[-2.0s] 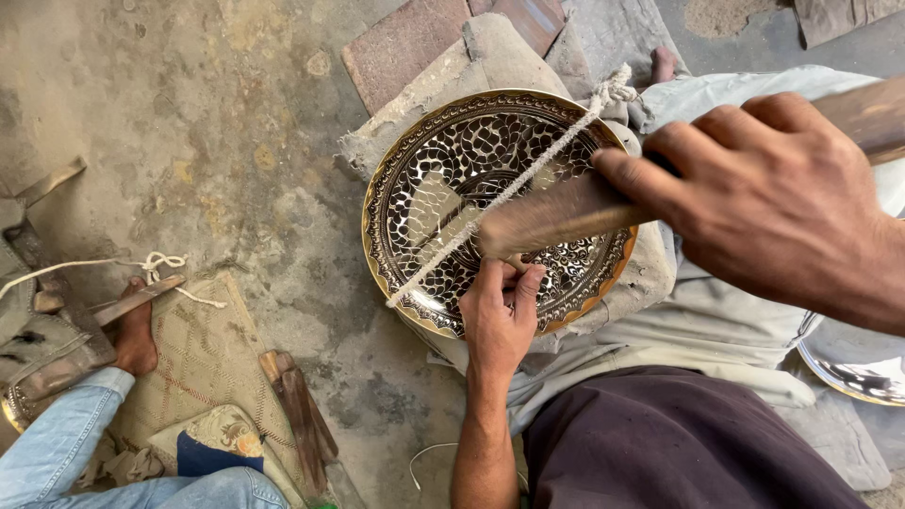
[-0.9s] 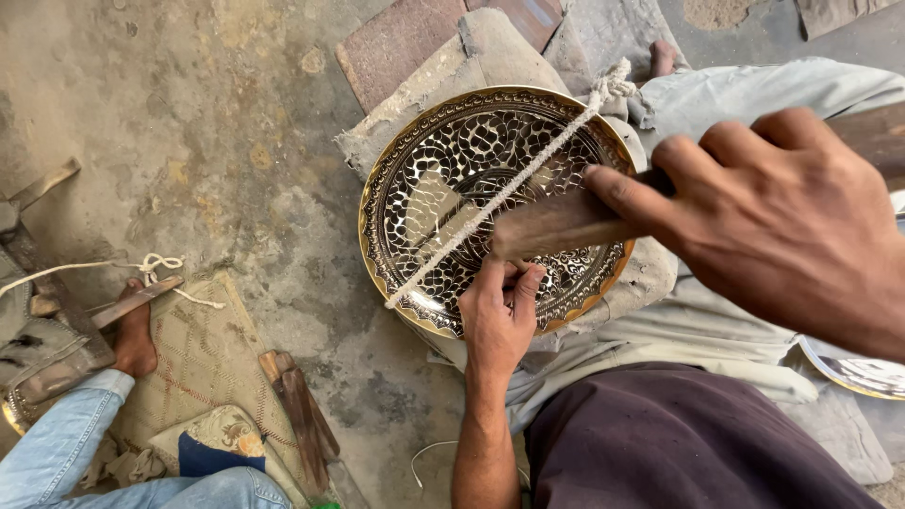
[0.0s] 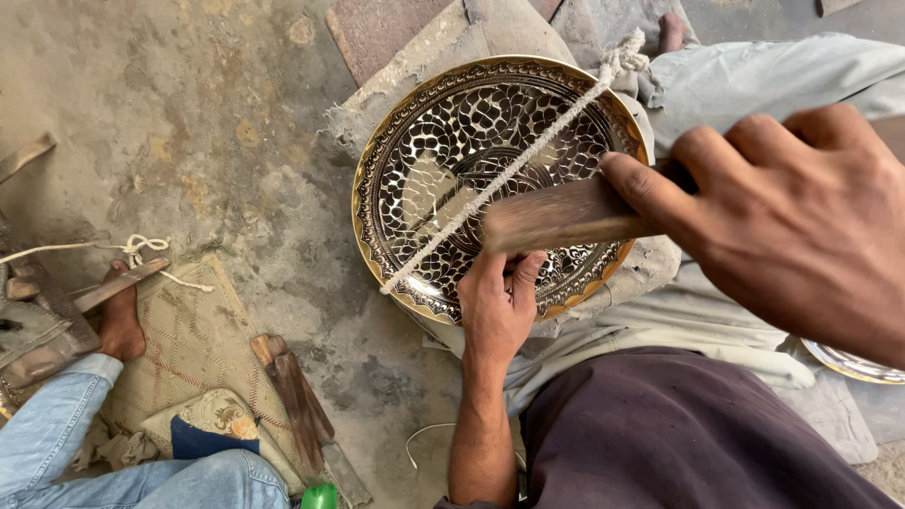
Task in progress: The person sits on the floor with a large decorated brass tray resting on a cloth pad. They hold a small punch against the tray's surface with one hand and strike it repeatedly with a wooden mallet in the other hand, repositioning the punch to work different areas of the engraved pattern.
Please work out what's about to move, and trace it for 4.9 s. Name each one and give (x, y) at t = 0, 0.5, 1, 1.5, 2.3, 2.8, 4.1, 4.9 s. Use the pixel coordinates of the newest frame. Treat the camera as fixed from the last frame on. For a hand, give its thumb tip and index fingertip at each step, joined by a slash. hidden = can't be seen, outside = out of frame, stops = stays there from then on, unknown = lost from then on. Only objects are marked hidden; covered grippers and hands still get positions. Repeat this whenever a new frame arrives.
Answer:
wooden mallet stick: (714, 184) (713, 191) (690, 188) (705, 165) (674, 181) (688, 195) (616, 203) (646, 177)
left hand: (540, 253)/(527, 231) (540, 256)/(515, 222) (523, 253)/(506, 248) (536, 248)/(518, 232) (530, 253)/(518, 242) (529, 255)/(522, 247) (520, 275)/(519, 276) (520, 281)/(517, 281)
right hand: (691, 198)/(619, 156) (688, 209)/(631, 149) (717, 208)/(636, 144) (676, 183)/(617, 143) (663, 198)/(616, 142) (669, 215)/(616, 148) (576, 216)/(525, 176) (556, 216)/(573, 191)

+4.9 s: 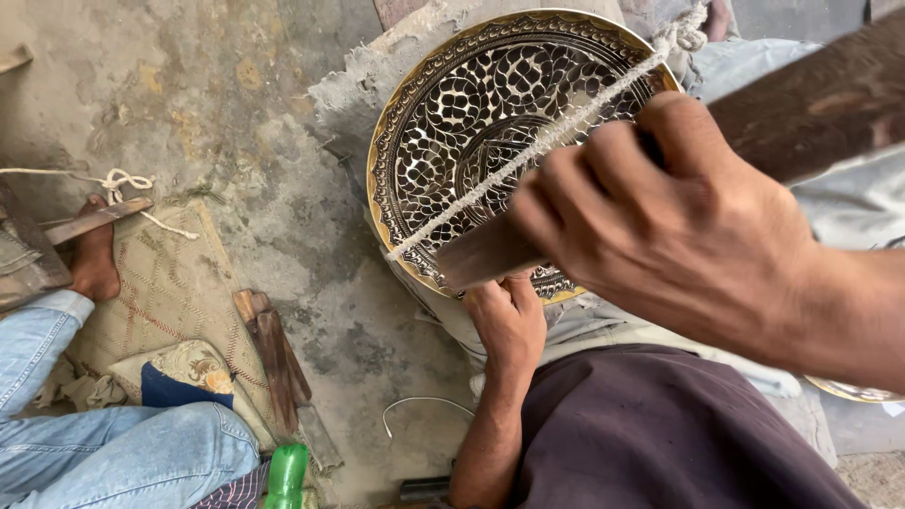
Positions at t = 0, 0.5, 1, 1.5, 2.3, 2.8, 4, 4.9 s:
wooden mallet stick: (679, 167) (595, 215) (686, 171) (657, 155) (640, 197) (682, 189) (825, 207) (747, 240)
left hand: (520, 263)/(516, 264) (522, 269)/(522, 262) (520, 263)/(523, 266) (523, 256)/(531, 254) (520, 269)/(519, 268) (527, 264)/(517, 282) (576, 250)/(597, 217) (569, 244)/(601, 221)
right hand: (577, 198)/(600, 173) (562, 240)/(563, 207) (576, 200)/(620, 179) (549, 210)/(561, 184) (548, 240)/(541, 199) (557, 246)/(570, 204) (753, 256)/(786, 204) (770, 258)/(772, 210)

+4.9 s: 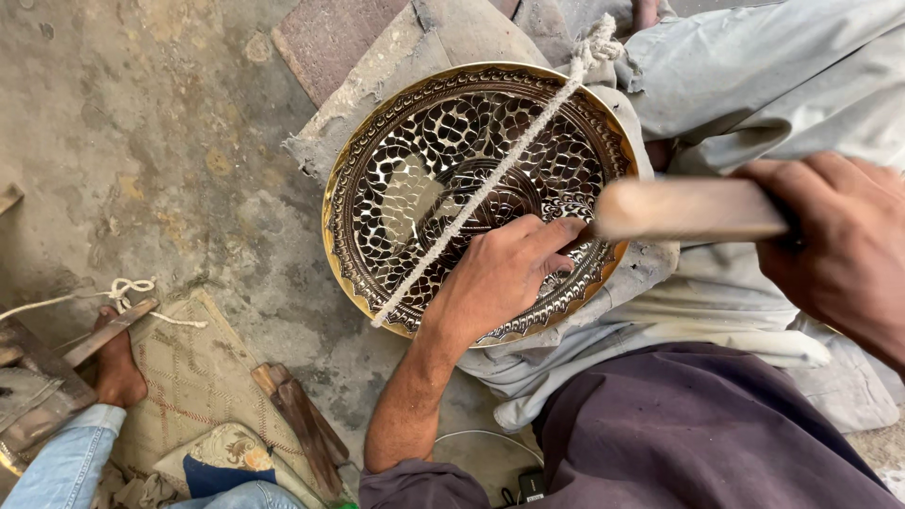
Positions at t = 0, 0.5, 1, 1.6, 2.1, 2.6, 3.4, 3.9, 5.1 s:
wooden mallet stick: (735, 209) (775, 184) (714, 240) (715, 250) (767, 202) (814, 177) (726, 224) (756, 215) (721, 274)
small punch: (580, 238) (580, 240) (573, 250) (582, 253) (593, 241) (598, 242) (588, 250) (599, 246) (593, 266)
left hand: (557, 255)/(582, 226) (558, 260)/(578, 230) (548, 263)/(575, 238) (555, 261)/(585, 246) (589, 263)/(599, 223) (585, 267)/(594, 234) (577, 265)/(591, 238) (580, 266)/(599, 233) (552, 272)/(590, 259)
right hand: (765, 222)/(753, 175) (729, 229)/(756, 178) (764, 260)/(739, 203) (757, 271)/(741, 219) (778, 225)/(788, 174) (737, 244)/(754, 180) (768, 231)/(754, 195) (767, 250)/(771, 195) (756, 303)/(755, 249)

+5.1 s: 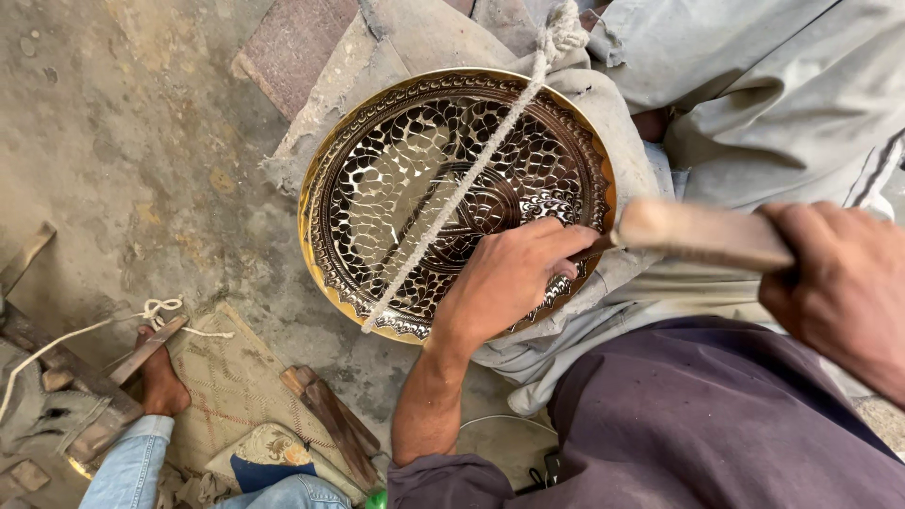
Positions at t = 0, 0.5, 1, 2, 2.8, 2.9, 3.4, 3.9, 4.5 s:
wooden mallet stick: (735, 240) (780, 147) (760, 148) (789, 123) (716, 193) (786, 149) (796, 141) (742, 182) (806, 69)
small punch: (597, 246) (570, 222) (572, 224) (572, 224) (567, 232) (573, 228) (568, 234) (571, 232) (488, 289)
left hand: (556, 256)/(593, 239) (570, 246)/(572, 209) (575, 249)/(571, 209) (573, 249)/(569, 209) (568, 251)/(572, 214) (564, 250)/(571, 209) (568, 255)/(569, 218) (572, 259)/(567, 219) (501, 293)/(486, 289)
right hand: (775, 268)/(771, 211) (802, 186)/(806, 134) (782, 183)/(750, 130) (790, 179)/(746, 124) (798, 201)/(754, 146) (796, 209)/(752, 151) (778, 201)/(755, 153) (773, 202)/(740, 177) (775, 197)/(765, 146)

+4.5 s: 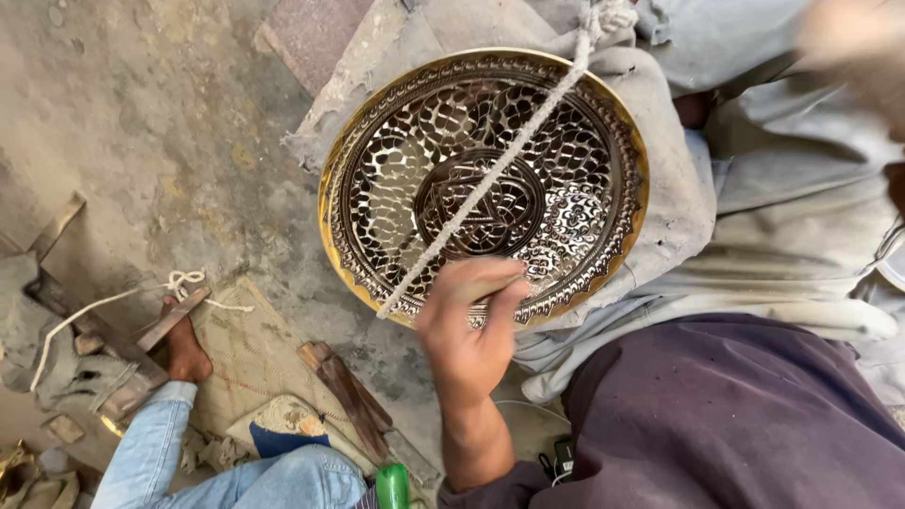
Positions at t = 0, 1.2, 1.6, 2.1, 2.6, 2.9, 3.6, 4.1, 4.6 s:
wooden mallet stick: (865, 49) (863, 1) (856, 76) outside outside outside (621, 129) (638, 115) (644, 142)
small punch: (506, 276) (476, 280) (481, 282) (455, 277) (423, 279) (462, 325) (526, 272) hidden hidden
decorated brass tray: (484, 191) (507, 130) (520, 127) (519, 134) (513, 153) (500, 172) stops
left hand: (520, 281)/(505, 276) (494, 273)/(476, 267) (496, 277)/(481, 267) (470, 269)/(461, 265) (447, 273)/(441, 275) (481, 313)/(463, 308) (551, 253)/(536, 260) (562, 259)/(563, 266) (567, 270)/(566, 270)
right hand: (817, 190)/(811, 134) (803, 10)/outside (813, 39)/outside outside (879, 235)/outside (838, 125)/(852, 15) (615, 151)/(510, 114) (568, 213)/(519, 172) (571, 234)/(502, 184)

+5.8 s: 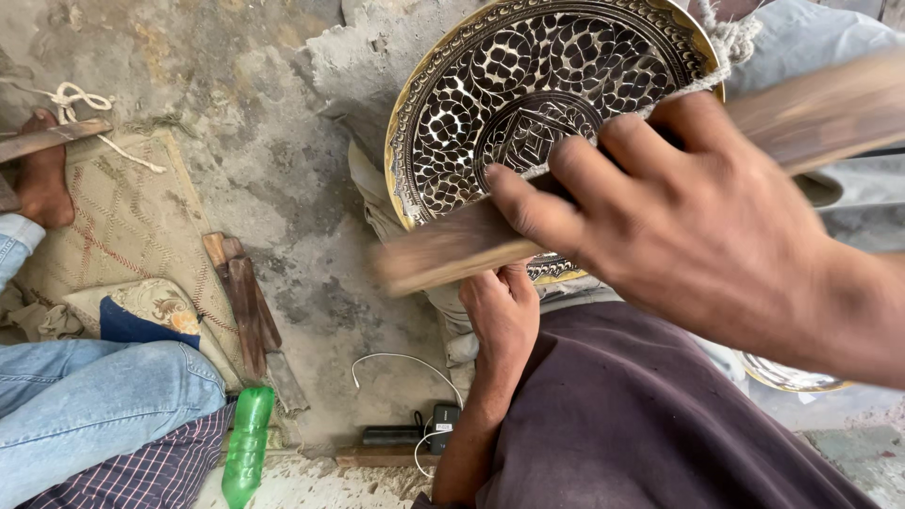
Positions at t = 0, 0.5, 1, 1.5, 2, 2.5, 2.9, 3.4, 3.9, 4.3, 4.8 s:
wooden mallet stick: (643, 181) (676, 170) (612, 202) (662, 176) (676, 182) (639, 173) (639, 181) (704, 184) (789, 237) (818, 212) (722, 228)
small punch: hidden hidden hidden hidden hidden hidden (493, 257) (492, 226) (593, 215) (598, 219) (589, 221)
left hand: (516, 253)/(509, 252) (516, 256)/(508, 258) (519, 261)/(515, 255) (515, 257)/(511, 259) (513, 258)/(511, 266) (509, 247)/(510, 241) (511, 248)/(510, 250) (508, 235)/(490, 207) (586, 241)/(603, 207) (583, 240)/(605, 207) (558, 232)/(591, 214)
right hand: (589, 209)/(522, 160) (588, 222)/(512, 171) (592, 223)/(519, 161) (583, 223)/(517, 166) (592, 217)/(539, 156) (583, 200)/(519, 144) (588, 204)/(537, 146) (728, 220)/(729, 140) (810, 271)/(827, 217) (749, 270)/(808, 212) (734, 262)/(754, 209)

